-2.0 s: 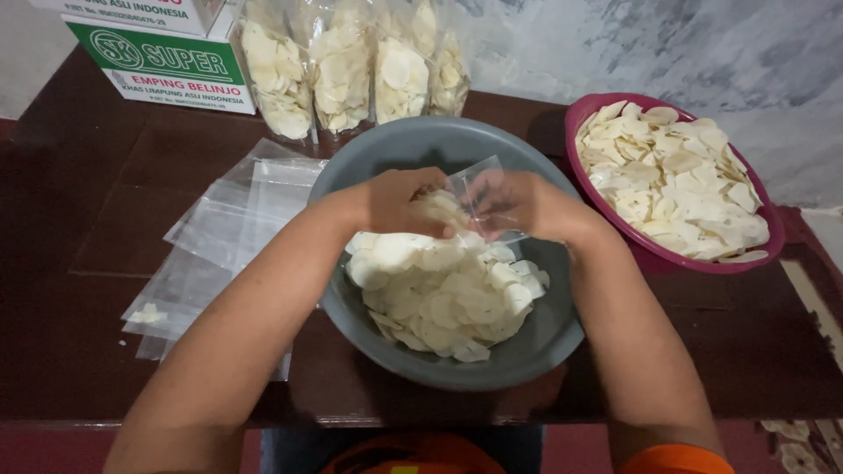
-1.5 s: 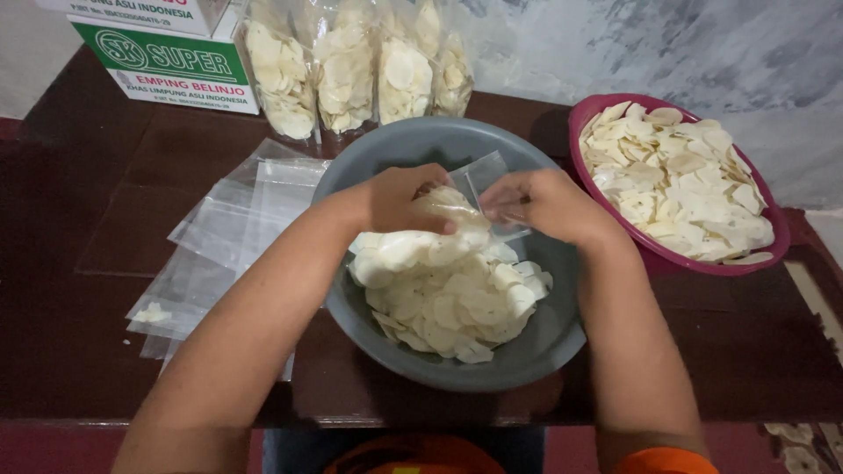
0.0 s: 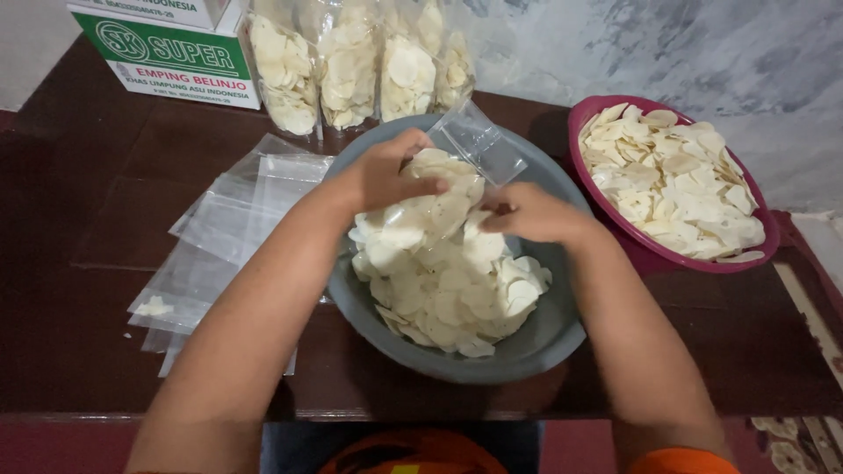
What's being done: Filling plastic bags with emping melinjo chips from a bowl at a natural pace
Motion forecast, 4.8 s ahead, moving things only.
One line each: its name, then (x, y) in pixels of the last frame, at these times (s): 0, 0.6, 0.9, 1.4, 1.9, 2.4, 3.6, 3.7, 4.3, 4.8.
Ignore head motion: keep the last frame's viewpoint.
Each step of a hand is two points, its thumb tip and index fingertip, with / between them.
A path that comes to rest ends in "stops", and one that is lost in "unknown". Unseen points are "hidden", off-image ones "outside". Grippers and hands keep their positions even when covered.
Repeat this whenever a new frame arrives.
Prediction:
clear plastic bag filled with chips: (428, 204) (434, 218) (433, 222) (434, 220) (436, 223) (437, 223) (435, 222) (437, 221) (437, 225) (433, 214)
small handful of emping chips: (485, 221) (545, 139) (493, 176) (480, 190) (473, 201) hidden hidden hidden hidden hidden
left hand: (455, 189)/(437, 157) (453, 211)/(441, 177) (453, 218)/(445, 180) (456, 221)/(450, 180) (461, 221)/(453, 185) (464, 220)/(453, 187) (463, 224)/(453, 183) (464, 221)/(453, 179) (463, 219)/(454, 184) (464, 211)/(454, 176)
right hand: (480, 228)/(486, 221) (554, 134)/(566, 107) (508, 171)/(511, 152) (505, 188)/(496, 174) (496, 196)/(479, 188) (503, 205)/(485, 194) (477, 191)/(466, 184) (490, 199)/(482, 185) (487, 206)/(488, 204) (522, 154)/(485, 155)

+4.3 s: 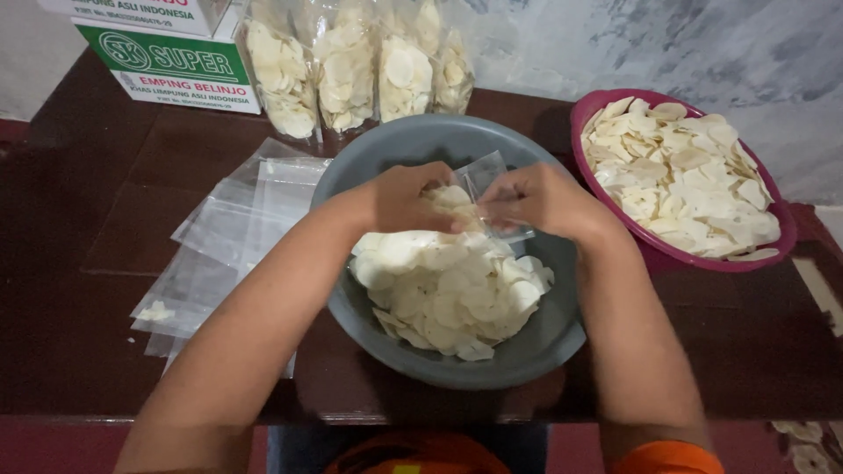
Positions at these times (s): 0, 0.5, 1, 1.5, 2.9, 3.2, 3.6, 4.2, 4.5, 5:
clear plastic bag filled with chips: (435, 232) (430, 221) (428, 210) (420, 205) (418, 207) (420, 208) (425, 220) (430, 234) stops
small handful of emping chips: hidden hidden hidden hidden hidden (497, 205) (529, 139) (478, 201) (468, 211) hidden
left hand: (461, 226)/(451, 190) (460, 218)/(450, 182) (455, 205)/(447, 167) (452, 183)/(433, 156) (446, 195)/(429, 158) (448, 193)/(431, 159) (455, 212)/(438, 181) (451, 230)/(439, 194) (453, 236)/(442, 201) (460, 232)/(444, 201)
right hand: (484, 212)/(485, 210) (519, 160)/(482, 161) (520, 140)/(516, 140) (461, 235)/(455, 228) (463, 301)/(449, 273) (489, 204)/(492, 193) (527, 136)/(539, 116) (507, 210)/(492, 195) (482, 210)/(479, 204) (486, 221)/(480, 208)

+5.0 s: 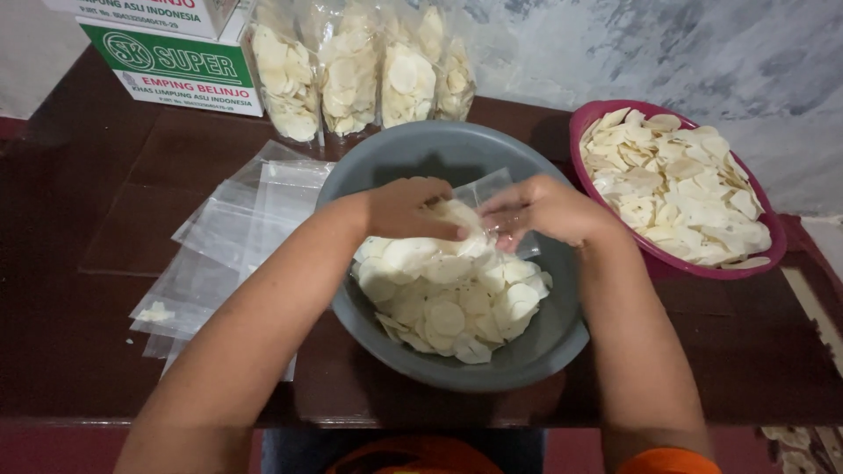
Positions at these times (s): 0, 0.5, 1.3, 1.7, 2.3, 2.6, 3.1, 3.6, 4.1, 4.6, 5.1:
clear plastic bag filled with chips: (437, 240) (438, 240) (437, 241) (434, 227) (432, 223) (429, 223) (430, 224) (442, 206) (455, 212) (469, 211) (461, 209)
left hand: (467, 235)/(451, 204) (469, 231)/(454, 207) (468, 236)/(458, 209) (468, 217)/(454, 189) (468, 209)/(460, 175) (461, 213)/(452, 180) (466, 216)/(457, 173) (469, 196)/(462, 139) (469, 173)/(469, 165) (474, 174)/(473, 162) (468, 165)/(464, 161)
right hand: (492, 225)/(485, 212) (486, 225)/(481, 223) (475, 227)/(472, 215) (519, 173)/(499, 171) (500, 192)/(489, 174) (491, 199)/(473, 192) (489, 184)/(478, 191) (486, 196)/(518, 112) (491, 186)/(491, 150) (501, 178)/(501, 153) (488, 184)/(501, 131)

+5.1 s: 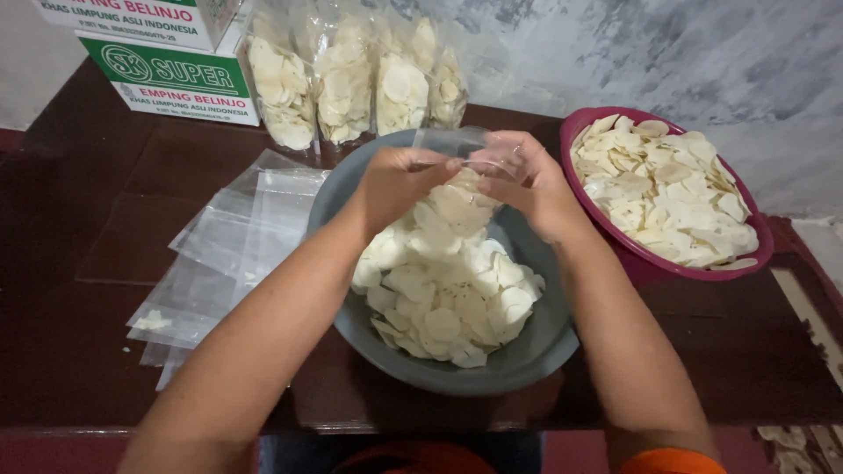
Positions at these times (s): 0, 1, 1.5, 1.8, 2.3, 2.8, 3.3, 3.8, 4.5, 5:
clear plastic bag filled with chips: (452, 213) (454, 222) (458, 218) (453, 220) (460, 225) (445, 217) (453, 214) (456, 223) (454, 198) (478, 168)
left hand: (457, 170)/(454, 167) (460, 173)/(455, 176) (458, 167)/(450, 167) (455, 161)/(444, 169) (469, 182)/(461, 180) (452, 163)/(447, 161) (454, 161)/(452, 161) (465, 182)/(464, 171) (452, 146)/(443, 131) (460, 163)/(451, 129)
right hand: (477, 188)/(489, 136) (485, 180)/(492, 151) (494, 181)/(505, 138) (485, 179)/(501, 137) (484, 181)/(509, 145) (492, 190)/(500, 143) (496, 176)/(517, 140) (484, 187)/(502, 132) (510, 153)/(533, 120) (526, 136)/(513, 132)

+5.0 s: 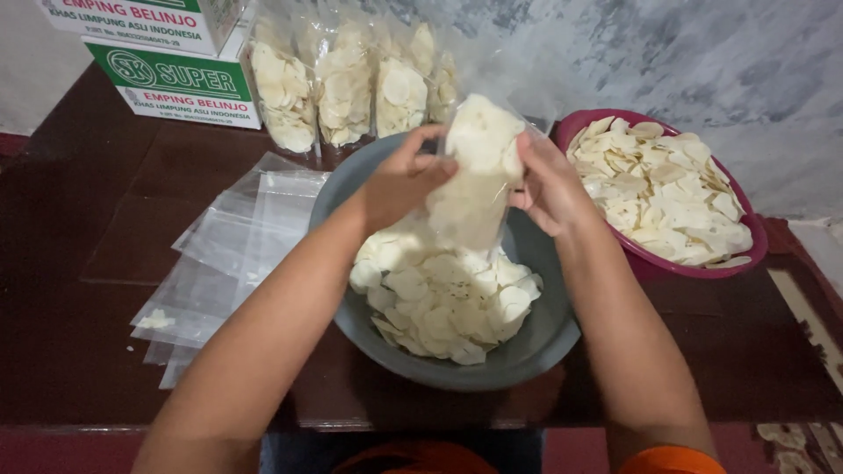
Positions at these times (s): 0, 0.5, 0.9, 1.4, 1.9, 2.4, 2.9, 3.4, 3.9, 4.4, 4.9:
clear plastic bag filled with chips: (477, 169) (503, 138) (507, 126) (480, 98) (382, 62) (363, 94) (360, 98) (357, 98) (358, 107) stops
empty clear plastic bag: (286, 222) (286, 222) (286, 222) (286, 222) (286, 222) (286, 222) (286, 222) (286, 222) (301, 220) (271, 203) (409, 120)
left hand: (459, 164)/(450, 131) (456, 208)/(461, 137) (425, 161)/(422, 167) (381, 138)/(388, 119) (373, 184)/(372, 162) (365, 129)/(341, 111) (360, 121)/(320, 98) (327, 165)/(311, 138) (294, 185)/(278, 168) (278, 94)/(293, 51) (314, 90)/(299, 10)
right hand: (524, 137)/(511, 133) (557, 126)/(529, 127) (565, 117)/(554, 118) (536, 102)/(551, 88) (427, 63)/(453, 32) (380, 110)/(396, 90) (394, 107)/(420, 101) (410, 115)/(437, 77) (425, 180)/(430, 160) (453, 186)/(451, 175) (482, 160)/(475, 132)

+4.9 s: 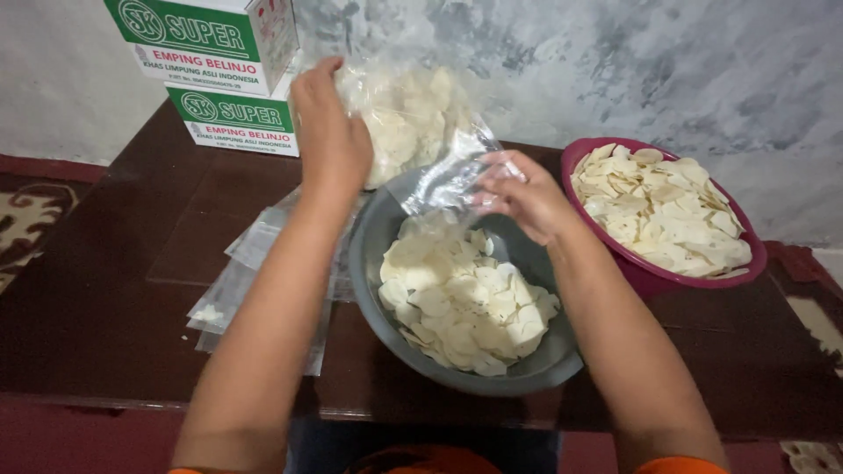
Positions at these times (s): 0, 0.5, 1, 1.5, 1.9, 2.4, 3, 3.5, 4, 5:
empty clear plastic bag: (419, 147) (426, 216) (437, 229) (428, 208) (432, 213) (471, 198) (474, 199) (474, 208) (452, 197) (447, 192)
left hand: (345, 124)/(337, 62) (465, 285)/(480, 182) (481, 280)/(483, 181) (468, 244)/(465, 164) (482, 258)/(480, 173) (413, 198)/(397, 163) (408, 185)/(403, 184) (464, 205)/(432, 138) (445, 218)/(453, 172) (443, 213)/(449, 169)
right hand: (491, 182)/(484, 158) (486, 203)/(490, 169) (479, 204)/(481, 175) (477, 195)/(472, 202) (469, 205)/(467, 231) (521, 191)/(495, 194) (530, 188)/(499, 197) (526, 194)/(499, 209) (504, 215)/(510, 215) (493, 311)/(506, 320)

